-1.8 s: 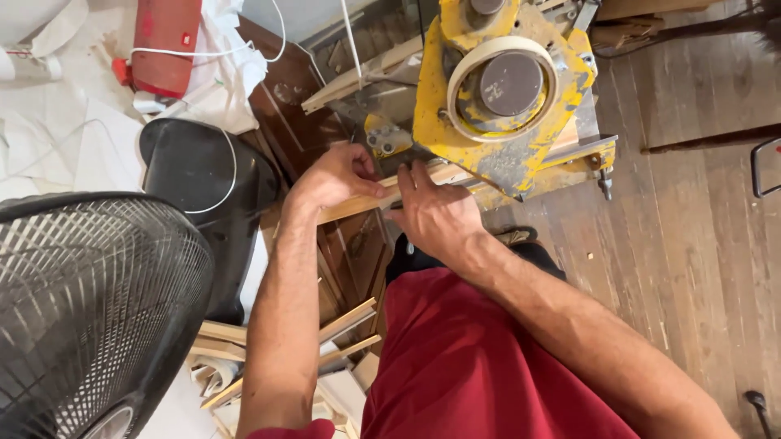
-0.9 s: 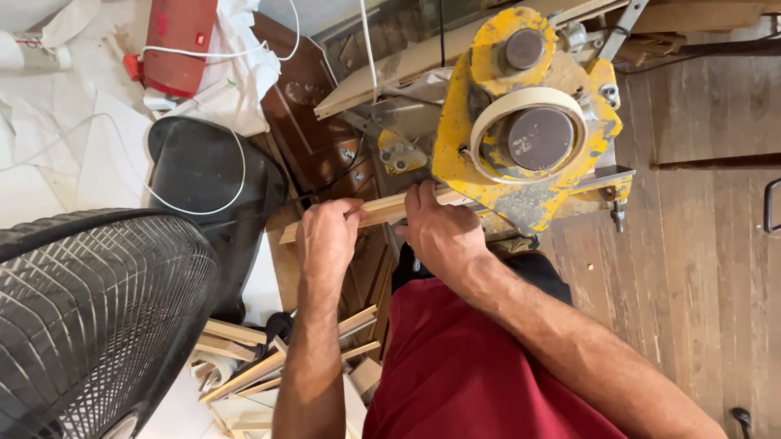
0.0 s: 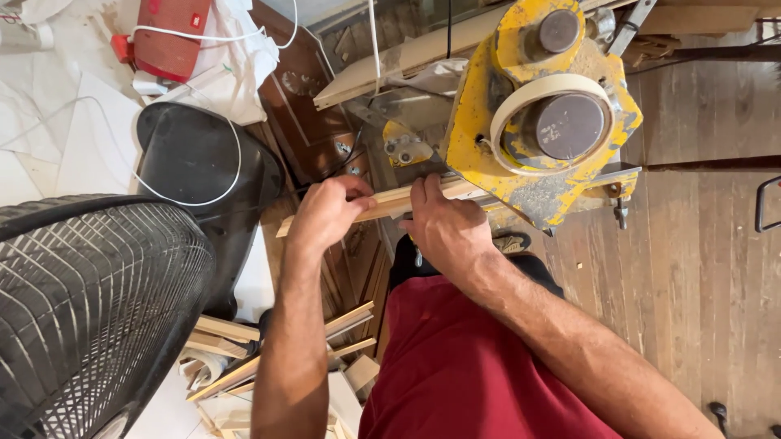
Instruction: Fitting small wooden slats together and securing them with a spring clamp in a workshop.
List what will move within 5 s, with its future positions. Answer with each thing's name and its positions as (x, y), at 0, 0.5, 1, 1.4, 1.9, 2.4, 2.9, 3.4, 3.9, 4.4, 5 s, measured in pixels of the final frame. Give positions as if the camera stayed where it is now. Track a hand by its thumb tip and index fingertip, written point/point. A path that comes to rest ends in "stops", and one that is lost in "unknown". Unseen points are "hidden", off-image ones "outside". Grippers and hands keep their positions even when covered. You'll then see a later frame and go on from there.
pair of short wooden slats: (415, 191) (418, 190) (417, 189) (418, 189) (418, 187) (421, 186) (420, 187) (420, 186) (419, 187) (419, 187) (408, 261)
left hand: (376, 204)/(376, 198) (388, 198)/(387, 189) (387, 202)/(389, 201) (383, 196)/(390, 195) (395, 194)/(405, 183) (391, 196)/(404, 184) (391, 197)/(404, 185) (393, 196)/(403, 184) (393, 194)/(404, 183) (392, 197)/(400, 184) (389, 305)/(394, 277)
right hand: (407, 227)/(421, 183) (404, 224)/(434, 177) (405, 228)/(434, 174) (409, 226)/(435, 176) (410, 224)/(435, 175) (407, 224)/(434, 176) (409, 226)/(434, 176) (407, 226)/(433, 179) (405, 224)/(433, 179) (405, 226)/(431, 177) (435, 312)/(430, 280)

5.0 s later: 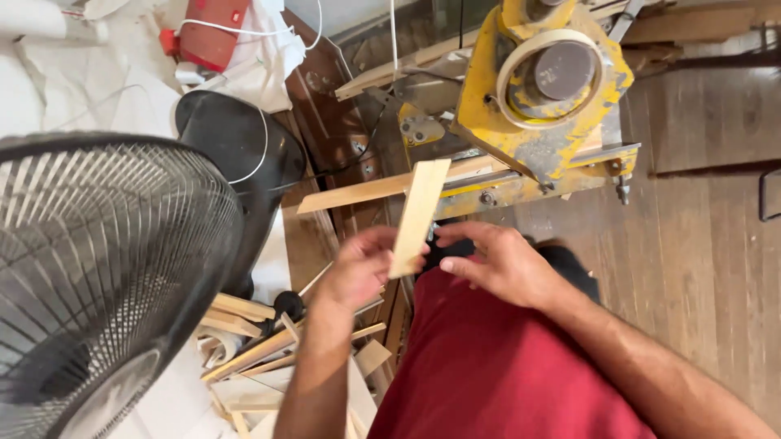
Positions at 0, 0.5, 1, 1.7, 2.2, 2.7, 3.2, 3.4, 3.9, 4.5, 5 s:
pair of short wooden slats: (419, 217) (576, 277) (638, 317) (681, 309) (678, 287) (682, 230) outside outside outside stops
left hand: (400, 258)/(405, 233) (544, 310)/(556, 290) (622, 354)/(616, 321) (669, 357)/(656, 317) (662, 330)/(649, 291) (631, 253)/(657, 237) (674, 237)/(669, 187) (670, 230)/(654, 184) (693, 238)/(675, 190) (703, 247)/(683, 201) (598, 240)/(591, 235)
right hand: (443, 263)/(439, 237) (575, 282)/(570, 288) (650, 324)/(636, 327) (684, 307)/(671, 310) (685, 287)/(672, 291) (654, 242)/(659, 219) outside outside outside outside outside

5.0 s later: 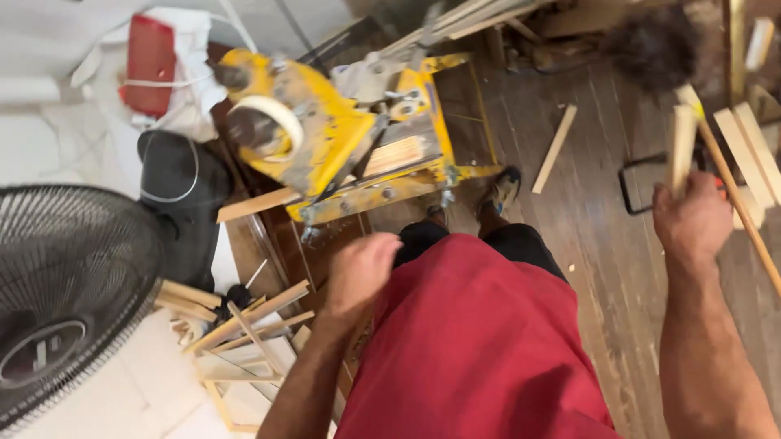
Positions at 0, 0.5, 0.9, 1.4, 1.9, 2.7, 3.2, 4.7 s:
mitered wooden slat: (679, 159) (529, 223) (519, 247) (501, 260) (440, 261) (422, 254) (459, 241) (430, 231)
mitered wooden slat: (688, 159) (537, 222) (527, 245) (509, 259) (455, 267) (440, 253) (477, 236) (577, 250)
small wooden block: hidden hidden hidden hidden hidden (459, 278) (488, 269) (544, 247)
left hand: (397, 244)/(398, 240) (319, 213)/(297, 177) (318, 208)/(305, 182) (316, 208)/(299, 184) (297, 224)/(295, 215) (410, 222)/(420, 200) (464, 205)/(471, 170) (421, 157)/(474, 180)
right hand: (661, 186)/(685, 187) (517, 224)/(539, 227) (502, 247)/(531, 247) (487, 258)/(505, 268) (426, 284)/(429, 262) (431, 264)/(443, 268) (458, 249)/(461, 256) (526, 257)/(533, 235)

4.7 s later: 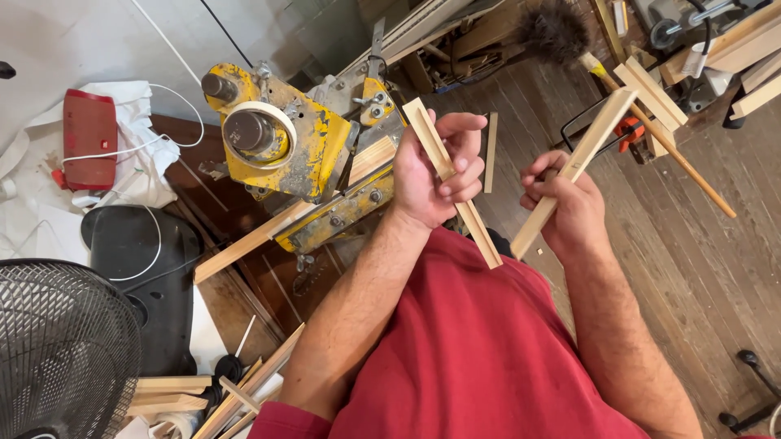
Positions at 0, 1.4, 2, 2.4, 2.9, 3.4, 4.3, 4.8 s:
mitered wooden slat: (453, 183) (474, 207) (472, 217) (472, 213) (476, 209) (370, 267) (277, 217) (277, 217)
mitered wooden slat: (574, 171) (716, 184) (646, 176) (626, 177) (618, 171) (578, 198) (428, 273) (424, 277)
small wooden block: (548, 176) (633, 168) hidden hidden hidden hidden hidden hidden
left hand: (430, 116)/(486, 115) (520, 210)/(539, 176) (529, 205)/(546, 191) (527, 207)/(522, 199) (528, 202)/(537, 188) (407, 246)/(409, 239) (304, 200)/(305, 197) (298, 199)/(303, 196)
right hand: (536, 189)/(535, 170) (669, 152)/(672, 160) (570, 185)/(580, 173) (549, 207)/(568, 165) (546, 203)/(562, 163) (553, 211)/(548, 205) (418, 287)/(423, 276) (411, 286)/(419, 279)

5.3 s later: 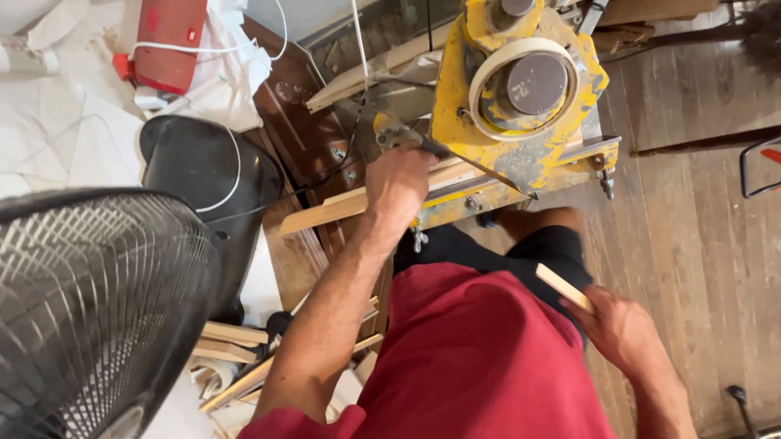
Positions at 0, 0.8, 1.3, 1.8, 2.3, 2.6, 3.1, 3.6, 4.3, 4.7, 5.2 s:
mitered wooden slat: (400, 180) (397, 184) (398, 183) (400, 183) (398, 184) (398, 183) (399, 182) (400, 180) (399, 181) (396, 188) (496, 285)
mitered wooden slat: (588, 306) (553, 301) (554, 302) (550, 303) (549, 304) (548, 303) (548, 302) (550, 300) (570, 310) (578, 312) (648, 277)
left hand: (428, 172)/(438, 163) (425, 169)/(437, 166) (431, 168)/(437, 160) (427, 178)/(435, 163) (424, 180)/(434, 170) (423, 170)/(430, 174) (425, 163)/(428, 175) (419, 168)/(419, 167) (424, 168)/(423, 179) (430, 176)/(429, 164) (509, 260)/(502, 219)
right hand: (565, 304)/(591, 315) (529, 300)/(555, 315) (529, 300)/(559, 317) (526, 300)/(553, 317) (526, 302)/(541, 307) (525, 302)/(541, 307) (525, 301)/(539, 306) (525, 295)/(554, 312) (546, 307)/(575, 323) (552, 305)/(581, 326) (628, 274)/(595, 265)

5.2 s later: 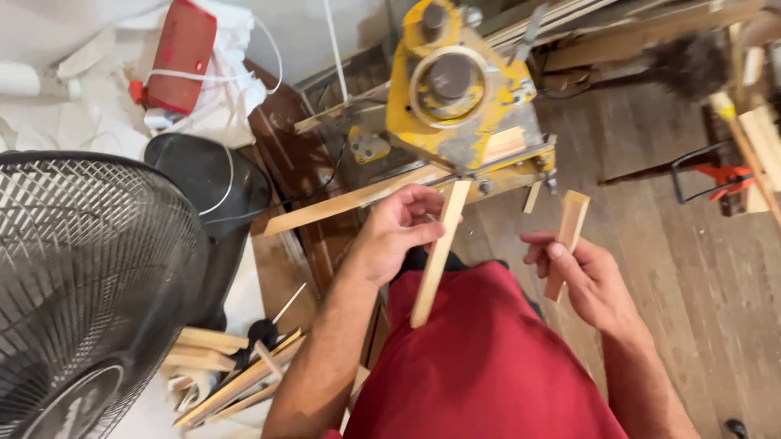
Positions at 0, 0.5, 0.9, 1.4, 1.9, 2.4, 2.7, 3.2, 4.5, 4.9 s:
mitered wooden slat: (439, 252) (632, 267) (659, 293) (650, 285) (642, 298) (629, 289) (666, 277) (739, 233) (642, 226) (644, 228)
mitered wooden slat: (566, 245) (657, 299) (685, 321) (672, 304) (659, 313) (657, 309) (706, 289) (697, 257) (648, 250) (660, 245)
small wooden block: hidden hidden hidden (621, 242) (603, 240) (591, 262) hidden hidden (620, 207) (624, 214)
left hand: (448, 229)/(443, 197) (640, 271)/(648, 214) (652, 243)/(641, 242) (661, 251)/(655, 227) (640, 250)/(646, 233) (631, 272)/(632, 254) (677, 285)/(691, 265) (680, 281)/(725, 277) (664, 209)/(661, 201) (670, 222)/(663, 203)
right hand: (550, 243)/(526, 239) (627, 313)/(628, 308) (684, 327)/(647, 335) (668, 306)/(637, 326) (657, 318)/(634, 336) (659, 305)/(627, 325) (692, 289)/(687, 283) (686, 286)/(710, 250) (626, 275)/(627, 256) (634, 264)/(636, 249)

